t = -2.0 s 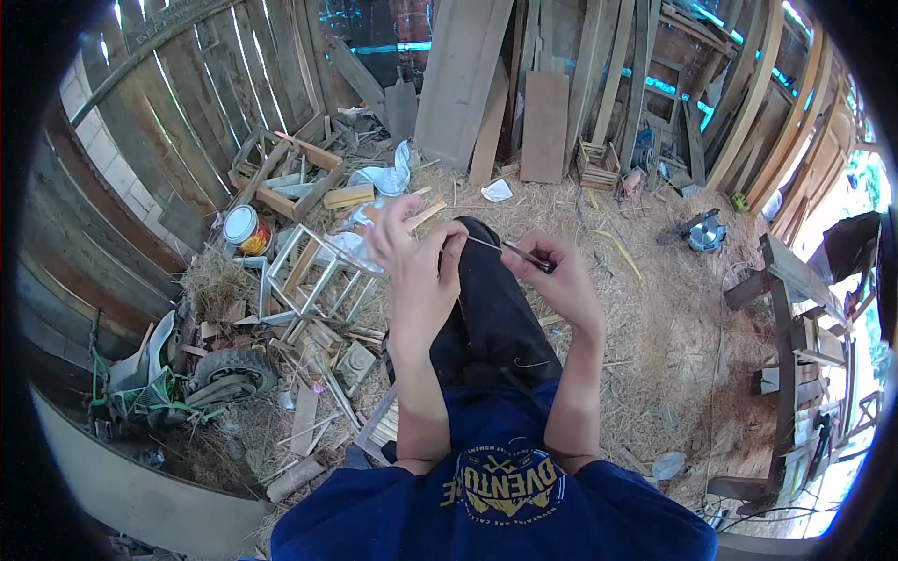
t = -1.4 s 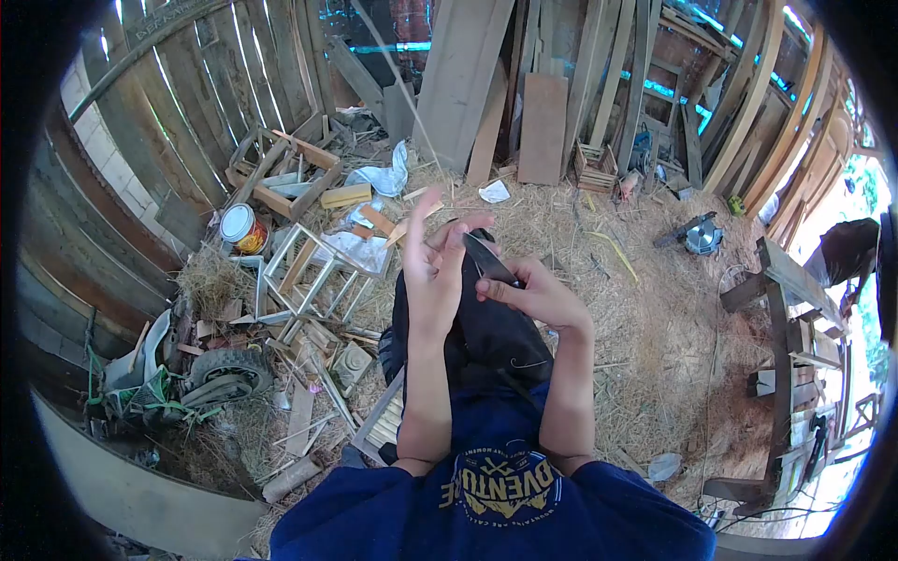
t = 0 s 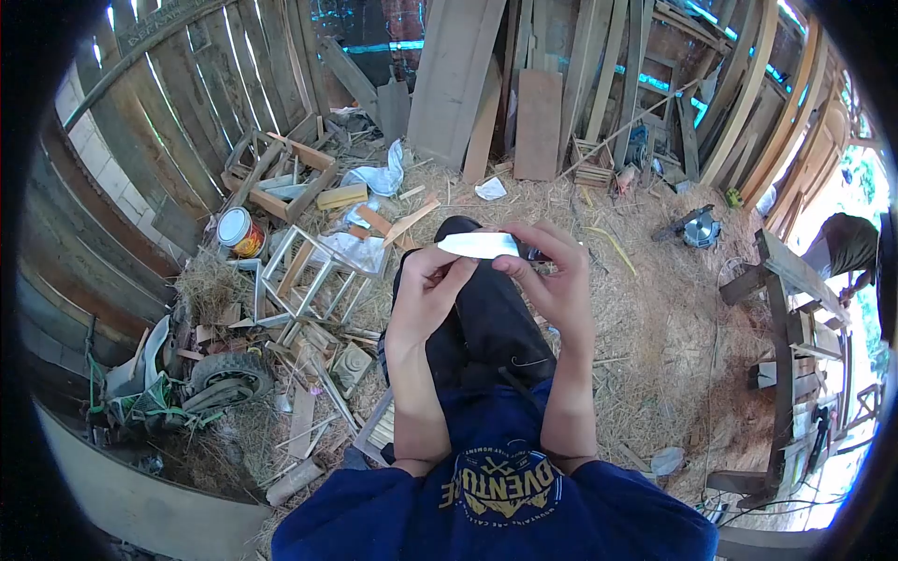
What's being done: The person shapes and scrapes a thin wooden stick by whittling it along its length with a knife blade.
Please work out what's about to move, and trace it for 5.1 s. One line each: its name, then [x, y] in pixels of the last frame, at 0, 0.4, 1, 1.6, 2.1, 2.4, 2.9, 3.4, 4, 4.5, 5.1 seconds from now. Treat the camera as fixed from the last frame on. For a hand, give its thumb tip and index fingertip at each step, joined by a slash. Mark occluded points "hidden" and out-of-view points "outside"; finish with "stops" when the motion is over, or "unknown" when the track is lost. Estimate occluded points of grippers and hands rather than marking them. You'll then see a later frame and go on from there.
knife with a dark handle: [497, 245] [503, 236] [597, 210] [493, 241] [502, 258] [503, 260] [503, 259] [521, 237] [500, 253] [488, 268] [492, 266]
thin wooden stick: [575, 164] [553, 162] [502, 162] [554, 152] [593, 169] [614, 168] [608, 168] [567, 173] [559, 155] [595, 181] [589, 187]
left hand: [470, 261]/[481, 247] [462, 255]/[469, 242] [429, 250]/[438, 230] [484, 248]/[492, 225] [491, 268]/[505, 237] [486, 277]/[507, 241] [491, 271]/[508, 241] [475, 276]/[487, 247] [485, 255]/[493, 229] [478, 279]/[489, 248] [481, 275]/[491, 250]
right hand: [495, 262]/[506, 229] [503, 250]/[513, 222] [589, 218]/[596, 209] [485, 255]/[515, 233] [490, 272]/[534, 244] [492, 278]/[543, 246] [494, 271]/[544, 249] [525, 243]/[567, 235] [492, 268]/[535, 244] [477, 284]/[521, 255] [487, 276]/[530, 256]

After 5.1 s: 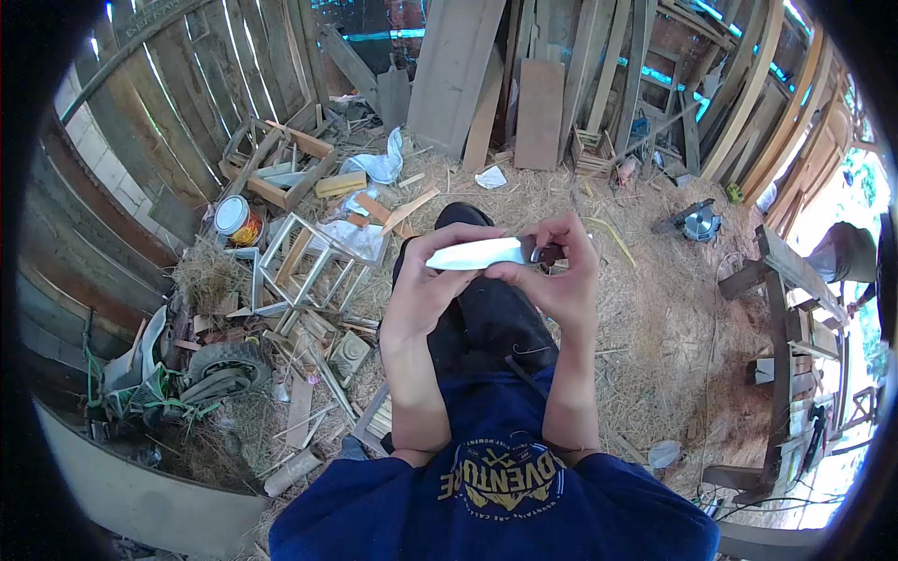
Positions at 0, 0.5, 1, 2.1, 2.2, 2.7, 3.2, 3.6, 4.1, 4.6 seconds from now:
knife with a dark handle: [497, 252] [515, 236] [527, 230] [502, 244] [495, 246] [497, 251] [479, 241] [484, 284] [482, 300] [471, 320]
thin wooden stick: [596, 174] [578, 158] [497, 243] [559, 168] [553, 169] [565, 171] [539, 157] [493, 244] [505, 243] [497, 267]
left hand: [486, 261]/[496, 236] [482, 252]/[487, 236] [469, 265]/[484, 248] [489, 246]/[502, 228] [490, 243]/[501, 221] [485, 249]/[496, 224] [472, 235]/[481, 214] [467, 299]/[478, 274] [472, 315]/[481, 294] [470, 323]/[483, 314]
right hand: [491, 262]/[536, 243] [504, 252]/[546, 200] [516, 251]/[533, 215] [490, 262]/[517, 209] [484, 266]/[510, 209] [488, 274]/[521, 218] [478, 261]/[514, 241] [487, 297]/[517, 287] [485, 314]/[514, 304] [477, 325]/[509, 313]

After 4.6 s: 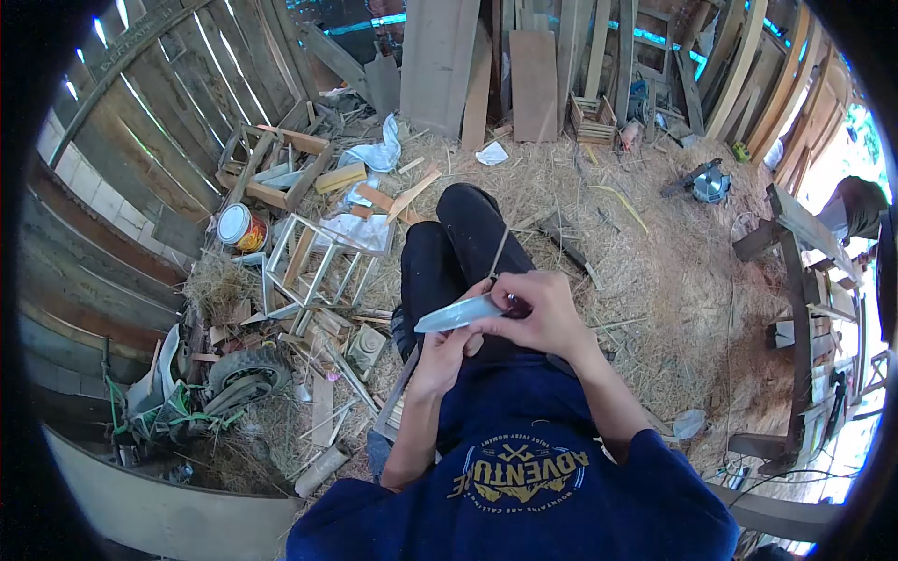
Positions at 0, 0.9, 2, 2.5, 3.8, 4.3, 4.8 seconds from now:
knife with a dark handle: [476, 310] [471, 306] [480, 292] [489, 276] [506, 248] [512, 253] [510, 257]
thin wooden stick: [500, 250] [492, 239] [496, 238] [494, 238] [489, 228] [514, 226] [518, 222]
left hand: [476, 311]/[489, 301] [463, 318]/[475, 304] [466, 318]/[471, 321] [462, 314]/[480, 291] [454, 315]/[475, 282] [482, 308]/[503, 276] [485, 297]/[491, 264]
right hand: [482, 314]/[515, 299] [473, 320]/[511, 299] [482, 310]/[515, 288] [492, 293]/[524, 273] [502, 265]/[540, 256] [502, 274]/[503, 233] [502, 281]/[503, 241]

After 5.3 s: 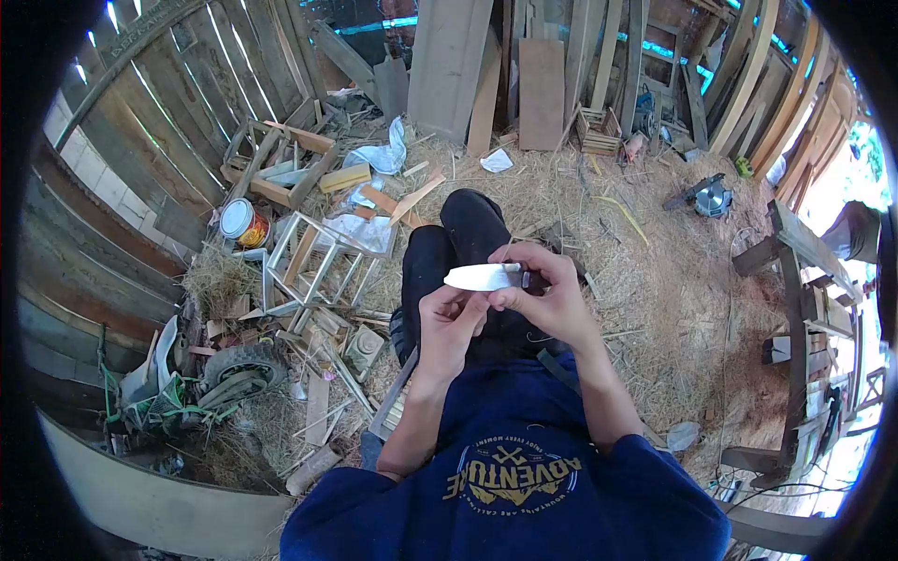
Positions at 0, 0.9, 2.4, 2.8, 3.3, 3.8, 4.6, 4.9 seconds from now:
knife with a dark handle: [500, 278] [491, 302] [496, 307] [497, 309] [505, 305] [530, 268] [557, 242] [556, 244]
thin wooden stick: [519, 236] [521, 252] [519, 254] [527, 254] [525, 261] [530, 248] [532, 274] [534, 268]
left hand: [484, 293]/[492, 281] [482, 313]/[490, 283] [482, 320]/[488, 285] [480, 323]/[493, 290] [486, 323]/[500, 317] [489, 330]/[502, 302] [486, 328]/[501, 302] [495, 320]/[509, 293]
right hand: [491, 296]/[496, 259] [489, 323]/[501, 273] [494, 325]/[505, 287] [496, 326]/[509, 290] [505, 324]/[518, 289] [523, 290]/[537, 262] [546, 267]/[546, 232] [553, 265]/[549, 238]

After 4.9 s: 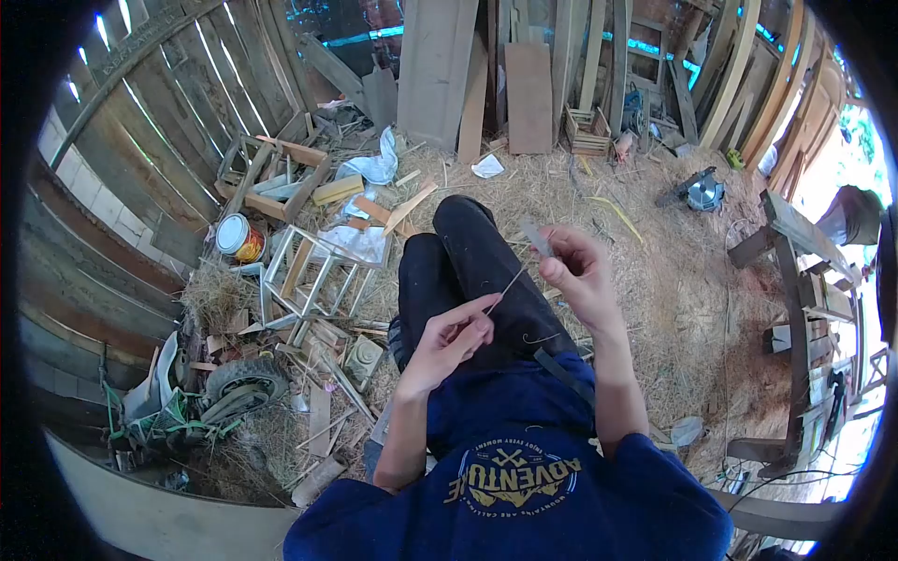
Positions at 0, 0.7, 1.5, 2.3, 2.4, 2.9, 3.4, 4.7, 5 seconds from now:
knife with a dark handle: [542, 245] [500, 201] [586, 218] [541, 219] [512, 247] [544, 210] [508, 240] [529, 228] [543, 223]
thin wooden stick: [522, 271] [537, 169] [548, 232] [516, 227] [522, 223] [518, 222] [519, 221] [505, 243] [510, 239]
left hand: [485, 324]/[498, 296] [508, 202]/[518, 166] [507, 256]/[520, 232] [496, 254]/[504, 221] [495, 256]/[505, 225] [493, 246]/[512, 232] [493, 251]/[503, 234] stops
right hand: [539, 266]/[534, 240] [491, 223]/[528, 167] [563, 235]/[598, 192] [521, 244]/[542, 208] [505, 263]/[523, 223] [521, 233]/[538, 206] [504, 261]/[519, 230] [520, 243]/[538, 217] [531, 242]/[549, 214]

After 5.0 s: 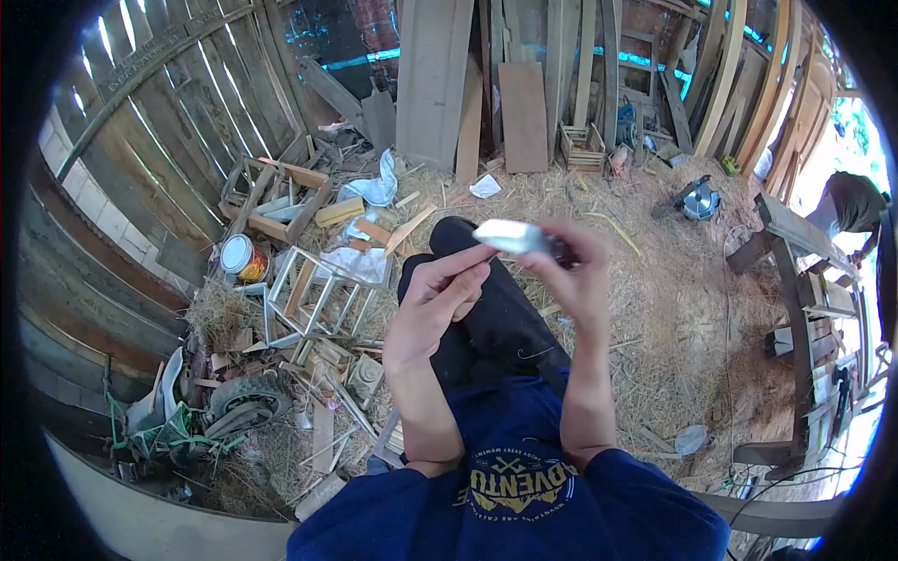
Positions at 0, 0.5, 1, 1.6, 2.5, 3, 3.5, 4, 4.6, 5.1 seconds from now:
knife with a dark handle: [525, 240] [515, 244] [536, 224] [528, 222] [547, 229] [574, 191] [504, 218] [505, 212] [504, 211] [515, 218]
thin wooden stick: [494, 255] [485, 262] [497, 250] [487, 252] [488, 253] [464, 238] [471, 236] [464, 248] [458, 235] [461, 247]
left hand: [478, 272]/[493, 249] [471, 273]/[487, 248] [476, 271]/[491, 246] [469, 270]/[484, 244] [472, 269]/[489, 248] [450, 259]/[466, 240] [465, 248]/[476, 225] [455, 261]/[466, 240] [450, 250]/[458, 226] [456, 252]/[460, 236]
right hand: [514, 257]/[531, 231] [502, 262]/[522, 234] [519, 242]/[535, 226] [514, 241]/[528, 213] [548, 243]/[541, 207] [568, 205]/[571, 199] [509, 227]/[511, 228] [518, 216]/[518, 227] [518, 217]/[519, 226] [526, 226]/[528, 241]

